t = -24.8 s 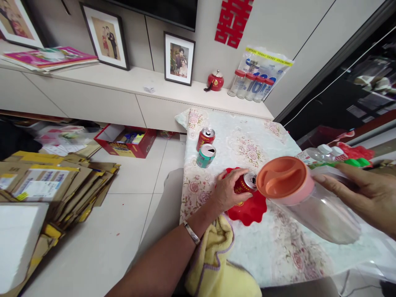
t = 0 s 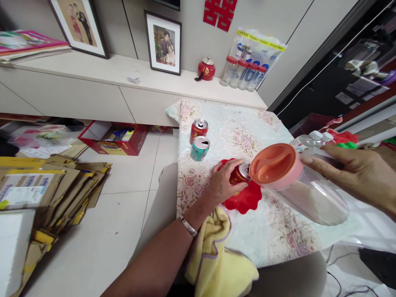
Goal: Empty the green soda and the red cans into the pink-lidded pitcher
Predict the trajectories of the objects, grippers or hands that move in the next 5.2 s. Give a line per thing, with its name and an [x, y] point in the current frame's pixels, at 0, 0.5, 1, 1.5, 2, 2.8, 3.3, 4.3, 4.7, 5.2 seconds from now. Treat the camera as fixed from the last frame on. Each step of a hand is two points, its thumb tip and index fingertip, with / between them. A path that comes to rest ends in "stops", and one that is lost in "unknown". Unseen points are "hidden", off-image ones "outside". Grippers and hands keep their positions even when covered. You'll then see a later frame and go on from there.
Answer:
red drink can: [240, 174] [239, 174] [238, 175] [239, 174] [239, 174] [241, 178] [244, 184] [253, 218] [248, 207] [252, 215]
clear pitcher with pink lid: hidden [308, 175] [309, 157] [291, 159] [293, 161] [303, 162] stops
yellow towel with purple trim: [217, 257] [217, 257] [217, 257] [217, 257] [217, 257] [216, 239] [259, 260] [332, 291] [311, 290] [309, 271]
left hand: [244, 183]/[246, 162] [240, 183]/[242, 162] [239, 182]/[239, 162] [243, 182]/[239, 161] [244, 183]/[241, 162] [248, 187]/[242, 164] [256, 197]/[246, 167] [272, 246]/[260, 199] [264, 228]/[251, 189] [269, 240]/[254, 194]

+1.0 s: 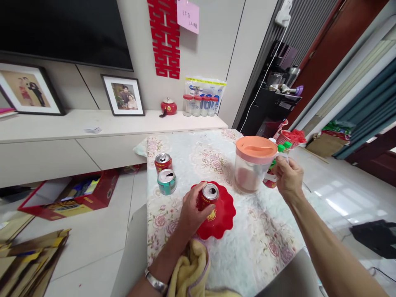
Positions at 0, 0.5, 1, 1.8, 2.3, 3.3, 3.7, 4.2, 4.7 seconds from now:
red drink can: [208, 197] [208, 196] [207, 197] [209, 201] [208, 207] [219, 241] [213, 231] [216, 238] [221, 247]
yellow towel with purple trim: [192, 273] [192, 273] [192, 273] [189, 283] [221, 289] [249, 293] outside [247, 281] [247, 296]
left hand: [211, 204]/[206, 184] [212, 203]/[206, 183] [213, 204]/[207, 184] [216, 208]/[208, 186] [219, 217]/[209, 189] [238, 266]/[225, 217] [229, 248]/[215, 210] [232, 260]/[218, 214] [237, 273]/[226, 222]
right hand: [278, 154]/[277, 162] [269, 164]/[266, 163] [266, 171]/[263, 172] [191, 291]/[193, 245] [232, 273]/[227, 271] [240, 236]/[232, 214] [239, 248]/[230, 234] [252, 232]/[243, 216] [236, 231]/[230, 236]

